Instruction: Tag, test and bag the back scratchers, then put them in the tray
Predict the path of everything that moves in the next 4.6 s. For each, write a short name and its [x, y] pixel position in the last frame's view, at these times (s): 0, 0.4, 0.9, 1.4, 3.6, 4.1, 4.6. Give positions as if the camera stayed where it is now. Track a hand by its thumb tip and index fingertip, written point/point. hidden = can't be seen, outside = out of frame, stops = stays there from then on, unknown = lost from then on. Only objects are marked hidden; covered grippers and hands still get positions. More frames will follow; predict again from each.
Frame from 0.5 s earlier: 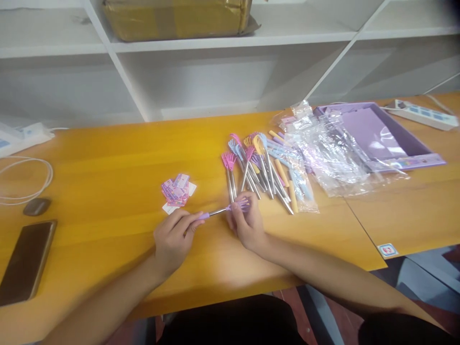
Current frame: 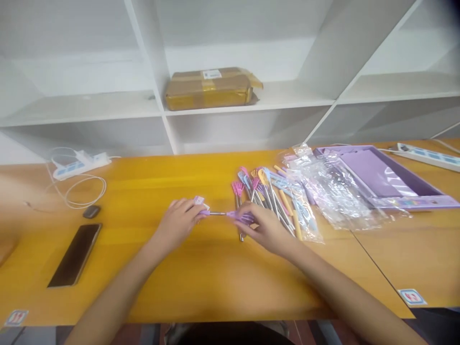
purple telescopic back scratcher: [218, 214] [234, 191] [217, 186] [219, 178] [213, 142] [213, 142] [240, 142]
left hand: [203, 214]/[204, 211] [214, 196]/[218, 189] [210, 189]/[203, 195] [204, 180]/[214, 178] unknown
right hand: [234, 223]/[238, 220] [258, 189]/[272, 195] [241, 178]/[235, 172] [254, 178]/[241, 180] [392, 125]/[377, 122] [396, 125]/[378, 123] [393, 129]/[381, 127]

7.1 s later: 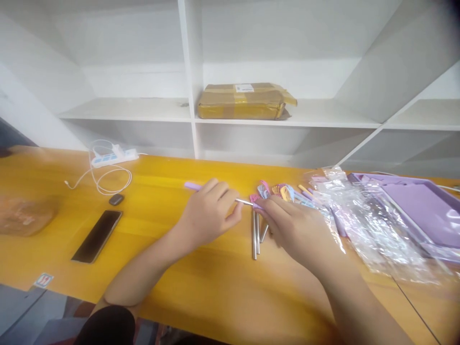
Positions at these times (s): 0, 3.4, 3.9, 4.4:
purple telescopic back scratcher: [239, 200] [282, 158] [282, 159] [278, 170]
left hand: [238, 202]/[235, 205] [163, 151]/[146, 151] [165, 150]/[148, 154] [202, 165]/[189, 172]

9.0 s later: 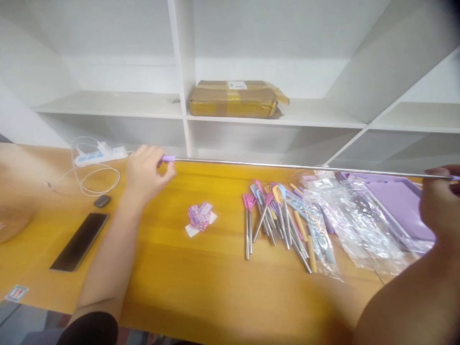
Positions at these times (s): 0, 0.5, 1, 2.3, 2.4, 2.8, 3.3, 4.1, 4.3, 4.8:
purple telescopic back scratcher: [291, 167] [276, 173] [239, 209] [225, 240] [225, 240] [226, 242] [224, 234] [218, 224] [245, 225] [238, 263]
clear plastic sleeve bag: [321, 236] [321, 236] hidden [326, 230] [327, 231] [330, 225] [317, 209] [188, 211] [185, 222] [189, 214]
left hand: [168, 162]/[167, 166] [203, 177]/[202, 176] [233, 213]/[227, 216] [222, 246]/[223, 250] [222, 247]/[224, 251] [223, 249]/[225, 252] [219, 248]/[231, 250] [222, 248]/[219, 250] [222, 254]/[224, 258] [225, 249]/[222, 246]

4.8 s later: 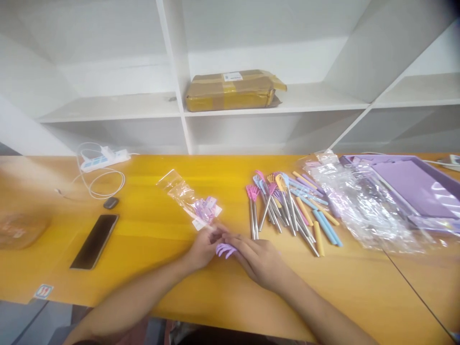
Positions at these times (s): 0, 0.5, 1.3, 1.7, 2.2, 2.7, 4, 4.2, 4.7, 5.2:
purple telescopic back scratcher: [244, 251] [255, 247] [258, 232] [255, 234] [251, 240] [228, 220] [214, 224] [216, 226] [218, 215] [221, 216]
clear plastic sleeve bag: [194, 208] [191, 206] [189, 213] [193, 214] [186, 215] [188, 208] [211, 221] [214, 225] [216, 216] [218, 213]
left hand: [231, 240]/[229, 237] [224, 228]/[221, 226] [219, 221]/[217, 221] [225, 229]/[226, 228] [229, 234]/[228, 229] [216, 216]/[215, 218] [239, 260]/[235, 263] [238, 262]/[234, 266] [227, 234]/[231, 243] [234, 248]/[236, 244]
right hand: [235, 249]/[219, 240] [239, 249]/[233, 240] [244, 228]/[245, 232] [241, 231]/[242, 229] [238, 234]/[241, 222] [246, 226]/[247, 233] [236, 250]/[234, 244] [235, 249]/[230, 244] [230, 260]/[226, 256] [234, 251]/[233, 252]

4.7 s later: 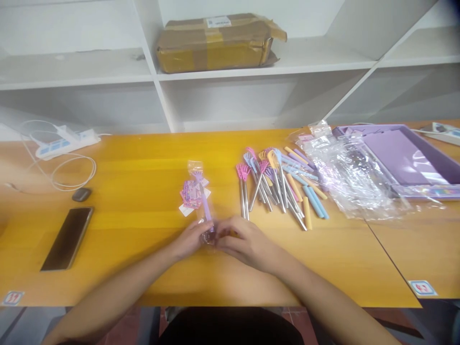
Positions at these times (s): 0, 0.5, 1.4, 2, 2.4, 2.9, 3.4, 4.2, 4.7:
purple telescopic back scratcher: [205, 201] [208, 202] [206, 207] [209, 210] [211, 214] [204, 232] [202, 246] [205, 248] [207, 254]
clear plastic sleeve bag: [203, 202] [205, 199] [201, 199] [206, 204] [209, 210] [202, 230] [203, 246] [206, 248] [208, 251]
small pink and white tag: hidden hidden hidden hidden hidden hidden [200, 185] [201, 184] [214, 175]
left hand: [215, 220]/[219, 228] [222, 236]/[225, 228] [226, 240]/[226, 239] [225, 242]/[222, 235] [226, 252]/[221, 237] [190, 193]/[191, 189] [193, 198]/[194, 197] [201, 203]/[200, 197] [202, 209]/[205, 198]
right hand: [219, 247]/[214, 244] [223, 238]/[222, 239] [218, 236]/[232, 243] [222, 238]/[217, 250] [221, 245]/[223, 262] [217, 269]/[222, 281] [216, 184]/[204, 176] [205, 187]/[196, 177] [212, 179]/[214, 181]

